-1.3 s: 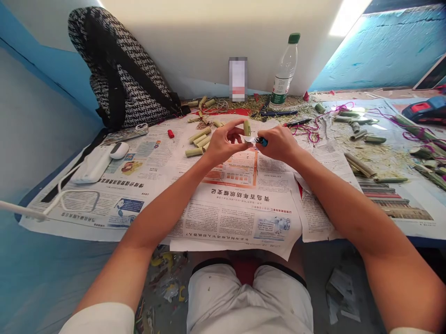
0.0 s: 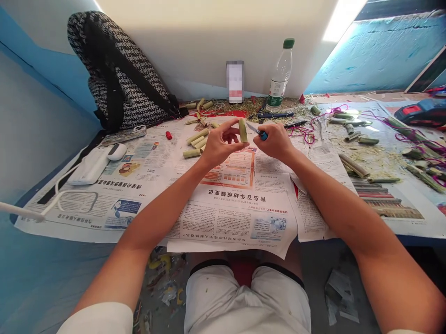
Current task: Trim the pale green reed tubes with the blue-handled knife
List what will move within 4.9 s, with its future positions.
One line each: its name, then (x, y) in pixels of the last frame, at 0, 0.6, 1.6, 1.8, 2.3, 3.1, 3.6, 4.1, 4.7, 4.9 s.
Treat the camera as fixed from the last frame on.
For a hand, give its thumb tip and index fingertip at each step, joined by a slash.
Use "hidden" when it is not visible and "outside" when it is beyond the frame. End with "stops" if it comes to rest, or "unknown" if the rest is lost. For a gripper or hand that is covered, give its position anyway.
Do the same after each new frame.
pale green reed tube: (243, 131) (243, 131) (244, 133) (244, 134) (244, 134) (241, 132) (240, 132) (243, 136) (245, 137) (247, 140)
blue-handled knife: (262, 135) (259, 136) (256, 144) (256, 145) (257, 144) (257, 144) (259, 145) stops
left hand: (251, 147)/(245, 119) (251, 149)/(246, 121) (251, 150)/(247, 123) (252, 151)/(247, 125) (250, 149)/(245, 124) (250, 147)/(243, 121) (250, 145)/(242, 126) (252, 149)/(245, 129) (254, 149)/(247, 129) (252, 153)/(249, 132)
right hand: (259, 138)/(259, 142) (257, 140)/(257, 144) (252, 146)/(252, 149) (252, 147)/(252, 149) (255, 146)/(256, 148) (254, 145)/(256, 146) (255, 146)/(258, 148) (255, 149)/(257, 151) stops

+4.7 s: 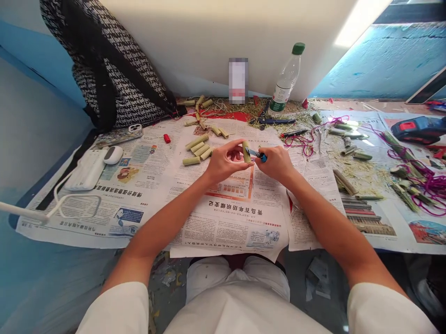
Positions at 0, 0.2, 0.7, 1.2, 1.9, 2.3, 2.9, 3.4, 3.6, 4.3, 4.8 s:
blue-handled knife: (262, 157) (260, 159) (260, 160) (262, 156) (259, 163) (260, 160) (265, 154) (259, 163) (261, 161) (276, 145) (263, 158)
right hand: (258, 159)/(259, 160) (257, 160)/(257, 162) (257, 160)/(258, 162) (261, 155)/(262, 157) (255, 162)/(258, 165) (257, 160)/(259, 162) (260, 157)/(261, 158) (256, 164)/(257, 166) (257, 162)/(259, 164) (272, 150)/(271, 152) (258, 164)/(265, 166)

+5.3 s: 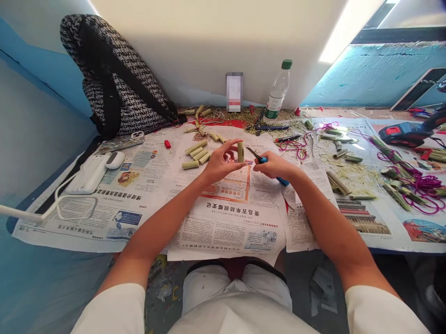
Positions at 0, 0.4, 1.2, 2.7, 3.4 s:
blue-handled knife: (263, 161) (260, 157) (257, 161) stops
left hand: (248, 166)/(243, 141) (249, 170)/(246, 149) (247, 165)/(242, 142) stops
right hand: (251, 171)/(261, 168) (254, 160)/(259, 164) (253, 162)/(255, 165) stops

